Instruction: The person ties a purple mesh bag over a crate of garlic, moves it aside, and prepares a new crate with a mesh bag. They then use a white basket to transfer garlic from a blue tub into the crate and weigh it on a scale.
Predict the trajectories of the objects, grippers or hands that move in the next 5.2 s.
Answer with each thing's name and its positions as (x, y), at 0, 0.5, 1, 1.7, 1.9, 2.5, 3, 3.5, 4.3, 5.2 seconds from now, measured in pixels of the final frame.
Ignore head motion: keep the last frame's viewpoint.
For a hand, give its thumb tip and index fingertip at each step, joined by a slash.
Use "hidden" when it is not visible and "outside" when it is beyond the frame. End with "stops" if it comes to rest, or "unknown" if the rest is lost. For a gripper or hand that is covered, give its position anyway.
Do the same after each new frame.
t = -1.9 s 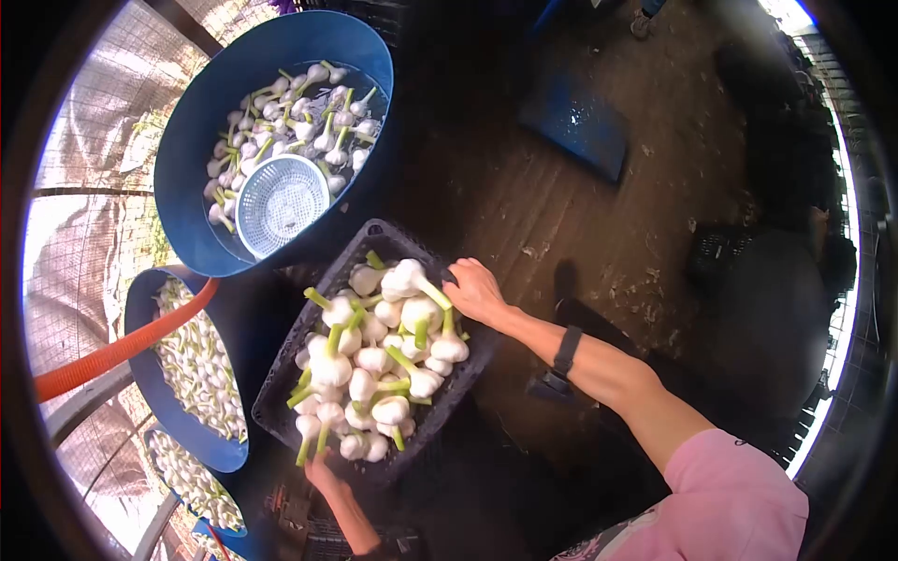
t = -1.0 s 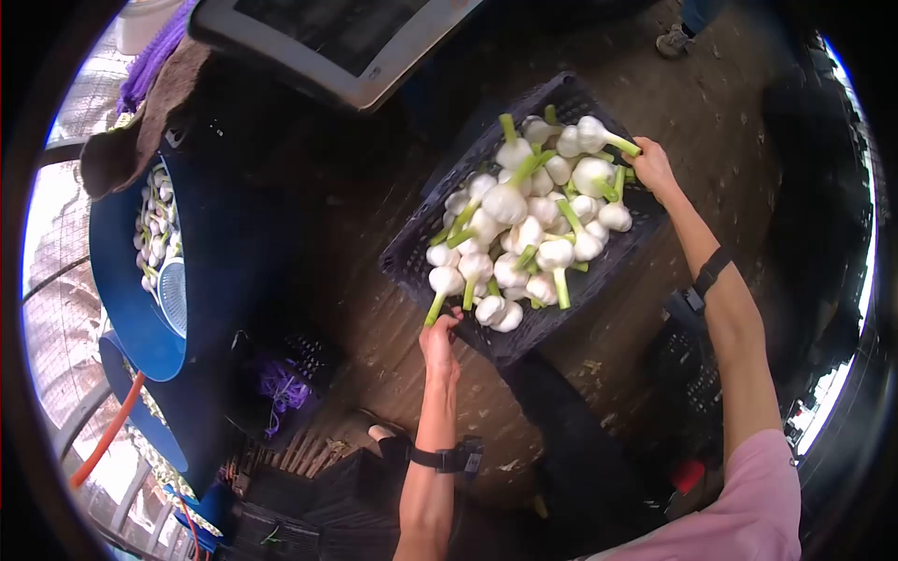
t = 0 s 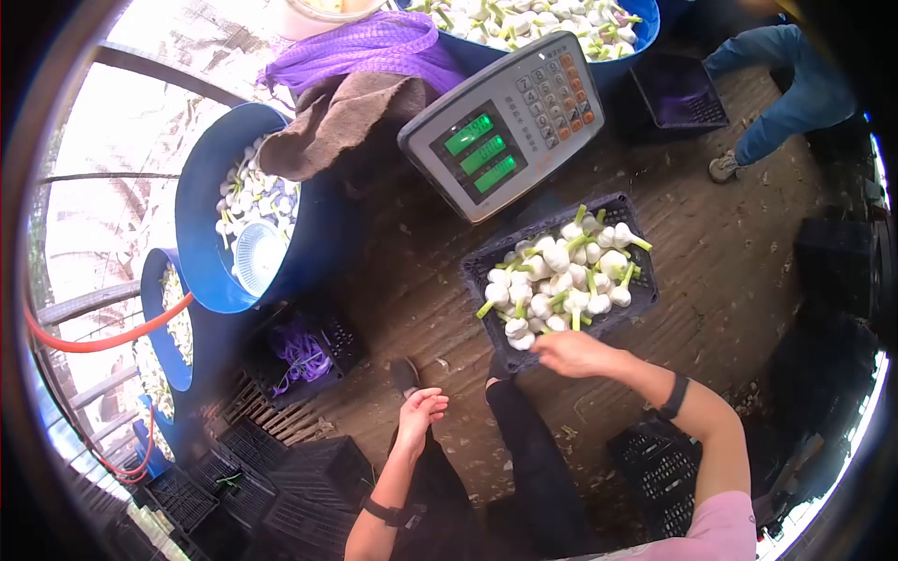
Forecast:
white plastic colander basket: (258, 258) (258, 258) (258, 258) (262, 232) (259, 212) (230, 219) (223, 229) (476, 350) (610, 363) (547, 379)
scoop of garlic bulbs: hidden hidden hidden (262, 202) (264, 200) (236, 219) (234, 227) (473, 337) (600, 286) hidden
left hand: (434, 397)/(439, 391) (252, 317)/(240, 315) (208, 275)/(206, 275) (206, 275)/(203, 282) (208, 275)/(206, 280) (206, 276)/(204, 283) (179, 264)/(188, 255) (411, 357)/(415, 347) (557, 370)/(561, 372) (493, 402)/(492, 388)
right hand: (546, 359)/(539, 352) (325, 291)/(324, 287) (257, 244)/(267, 244) (282, 219)/(284, 224) (277, 201)/(280, 201) (251, 218)/(253, 214) (251, 235)/(259, 223) (543, 385)/(542, 355) (663, 367)/(660, 365) (614, 397)/(614, 376)

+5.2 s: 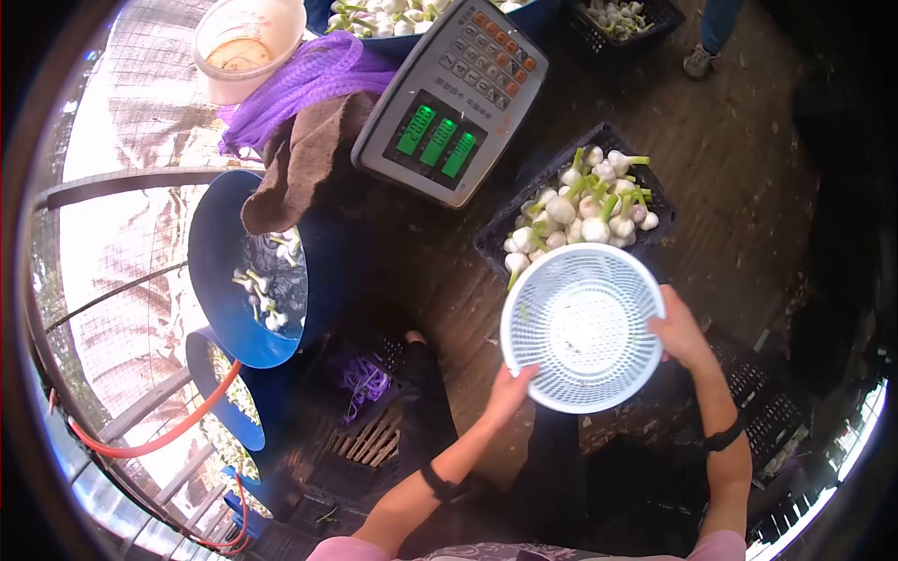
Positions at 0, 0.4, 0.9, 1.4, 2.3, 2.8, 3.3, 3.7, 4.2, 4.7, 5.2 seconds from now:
black plastic crate of garlic: (578, 208) (578, 208) (578, 208) (578, 208) (578, 208) (578, 208) (578, 208) (578, 208) (578, 208) (570, 243) (422, 394)
white plastic colander basket: (582, 327) (419, 337) (262, 251) (264, 231) (286, 260) stops
single garlic bulb with green stem: hidden hidden hidden (275, 282) (324, 319) (518, 264) (518, 264) (518, 264) (518, 264) (508, 284) (372, 424)
purple mesh bag: (578, 208) (578, 208) (578, 208) (578, 208) (578, 208) (578, 208) (578, 208) (578, 208) (578, 208) (567, 245) (413, 399)
left hand: (535, 367)/(532, 354) (381, 387)/(376, 363) (274, 388)/(285, 380) (264, 302)/(255, 292) (292, 325)/(266, 293) (507, 360)/(495, 339) (551, 363)/(540, 351) (534, 356)/(525, 348) (512, 289)/(496, 289) (511, 300)/(506, 297) (386, 438)/(378, 431)
right hand: (653, 322)/(648, 301) (456, 338)/(465, 322) (272, 266)/(275, 232) (266, 235)/(266, 207) (273, 322)/(282, 298) (516, 279)/(525, 273) (697, 353)/(697, 351) (694, 332)/(695, 332) (663, 186)/(669, 174) (648, 180)/(651, 173) (502, 334)/(510, 321)

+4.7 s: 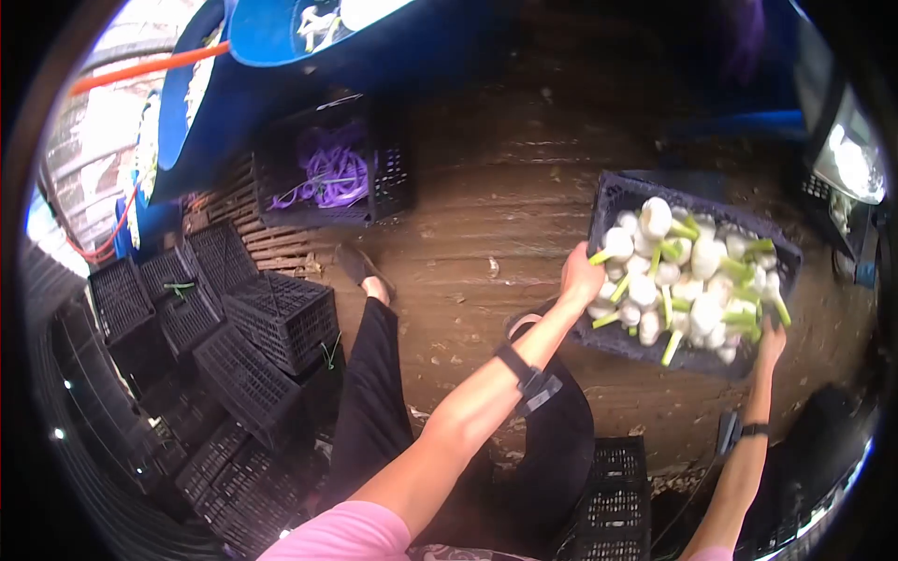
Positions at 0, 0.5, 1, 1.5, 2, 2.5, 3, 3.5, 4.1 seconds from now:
black plastic crate of garlic: (688, 278) (430, 266) (316, 200) (308, 206) (336, 206) (330, 204) (349, 210) (350, 204) (368, 206)
single garlic bulb with green stem: (617, 244) (312, 242) (250, 188) stops
purple mesh bag: (688, 278) (411, 264) (302, 200) (295, 204) (330, 206) (325, 204) (346, 210) (348, 204) (369, 206)
left hand: (601, 260)/(594, 248) (313, 269)/(310, 251) (236, 208)/(241, 193) (235, 206)/(234, 195) (325, 273)/(331, 254) (368, 307)/(385, 274) (310, 277)/(303, 248) (265, 277)/(255, 253) (252, 221)/(248, 200)
right hand: (767, 315)/(770, 312) (605, 308)/(617, 299) (445, 229)/(458, 223) (438, 223)/(453, 222) (433, 222)/(457, 231) (432, 223)/(453, 232) (451, 223)/(469, 238) (442, 223)/(461, 230) (462, 229)/(482, 233)

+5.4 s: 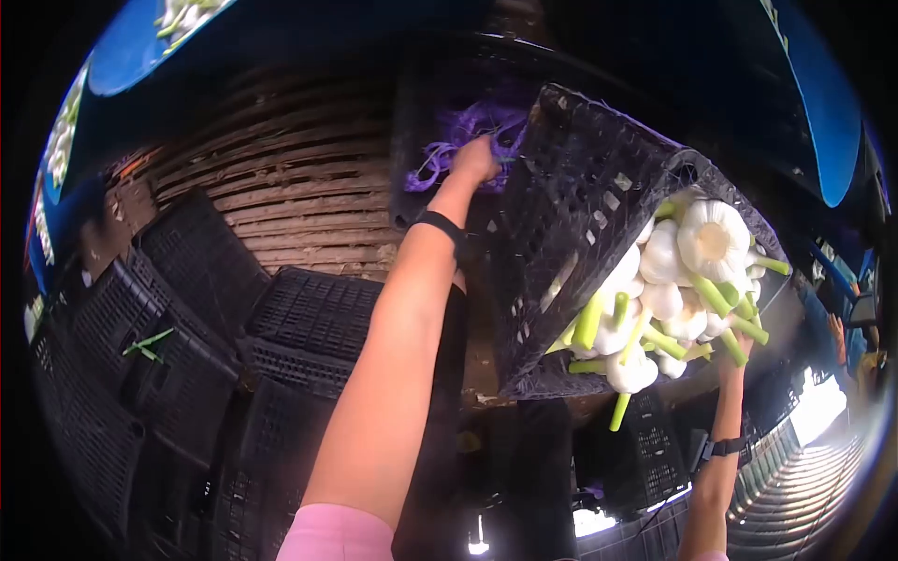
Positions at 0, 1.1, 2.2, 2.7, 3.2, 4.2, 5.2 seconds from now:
black plastic crate of garlic: (645, 266) (650, 211) (630, 187) (630, 187) (647, 198) (647, 185) (641, 218)
purple mesh bag: (652, 273) (676, 225) (662, 204) (630, 249) (625, 202) (607, 162) (722, 235)
green tie ribbon: (498, 151) (399, 32) (355, 201) (273, 185) (272, 97) (354, 107) (347, 52)
left hand: (491, 162)/(492, 139) (550, 73)/(502, 70) (362, 198)/(376, 195) (260, 214)/(277, 214) (379, 101)/(327, 97) (438, 109)/(400, 148) (415, 99)/(415, 101)
right hand: (727, 314)/(739, 296) (725, 314)/(720, 307) (613, 352)/(632, 334) (728, 206)/(730, 197) outside outside (852, 266)/(848, 259)

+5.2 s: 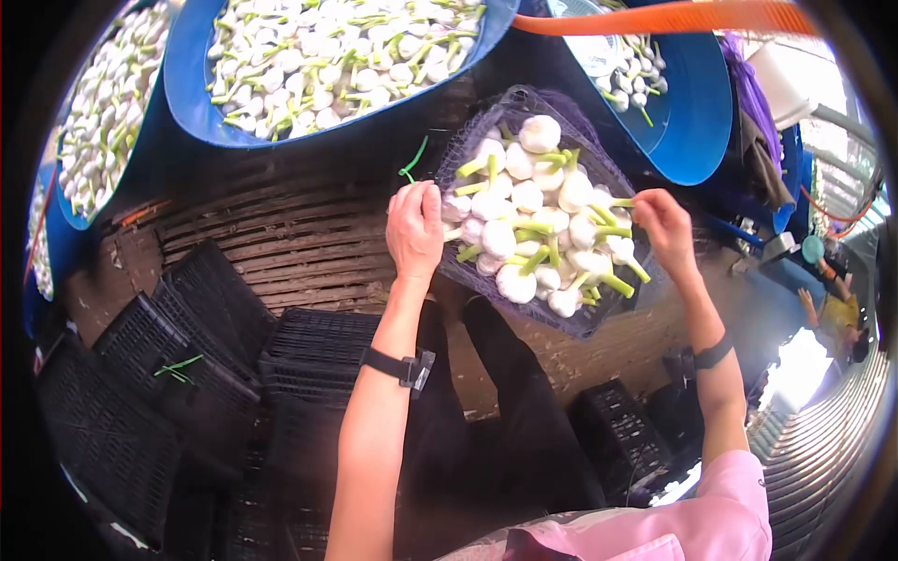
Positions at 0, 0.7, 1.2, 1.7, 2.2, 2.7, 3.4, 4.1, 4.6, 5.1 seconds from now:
purple mesh bag: (540, 213) (510, 218) (499, 219) (517, 223) (499, 220) (500, 216) (490, 221) (483, 217) (552, 235) (548, 232)
green tie ribbon: (410, 168) (475, 186) (449, 330) hidden hidden hidden hidden (567, 346) (611, 343) (575, 417)
left hand: (438, 189)/(431, 187) (484, 219)/(479, 217) (482, 346)/(469, 332) (556, 332)/(547, 308) (551, 332)/(550, 325) (554, 332)/(553, 324) (566, 331)/(565, 325) (565, 342)/(564, 339) (600, 333)/(597, 325) (588, 434)/(590, 423)
right hand: (638, 205)/(637, 203) (644, 224)/(629, 228) (650, 210)/(655, 222) (687, 257)/(687, 270) (666, 234)/(662, 242) (665, 221)/(669, 228) (608, 318)/(593, 309) (594, 323)/(587, 327) (678, 300)/(670, 300) (621, 406)/(609, 375)

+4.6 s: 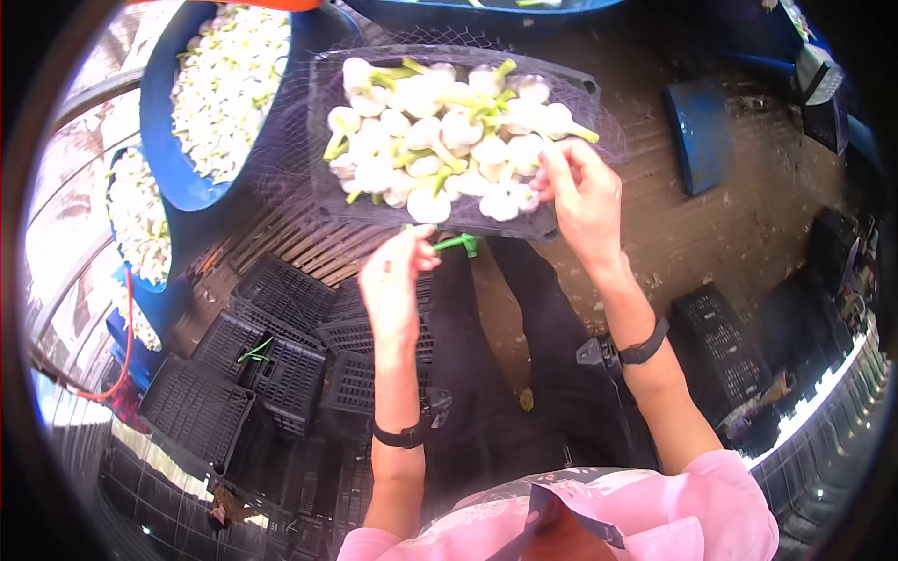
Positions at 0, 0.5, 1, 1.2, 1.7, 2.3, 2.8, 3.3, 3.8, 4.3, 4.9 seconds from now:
purple mesh bag: (442, 143) (435, 143) (435, 143) (435, 140) (436, 133) (420, 140) (425, 139) (429, 144) stops
green tie ribbon: (456, 244) (346, 333) (448, 338) (371, 304) (320, 189) (316, 59) (331, 92) (403, 29) (400, 69) (421, 80) (551, 114)
left hand: (409, 238)/(423, 228) (378, 355)/(377, 342) (252, 234)/(208, 229) (290, 154)/(274, 130) (285, 205)/(260, 165) (301, 144)/(309, 152) (365, 132)/(361, 122) (354, 123)/(356, 107) (376, 127)/(377, 124) (409, 142)/(401, 98) (416, 126)/(418, 114)
right hand: (547, 156)/(543, 160) (461, 325)/(459, 284) (442, 347)/(456, 365) (378, 257)/(369, 283) (317, 153)/(326, 152) (315, 146)/(299, 110) (340, 101)/(342, 90) (358, 118)/(347, 36) (377, 145)/(372, 126) (413, 133)/(405, 125) (465, 134)/(463, 95)

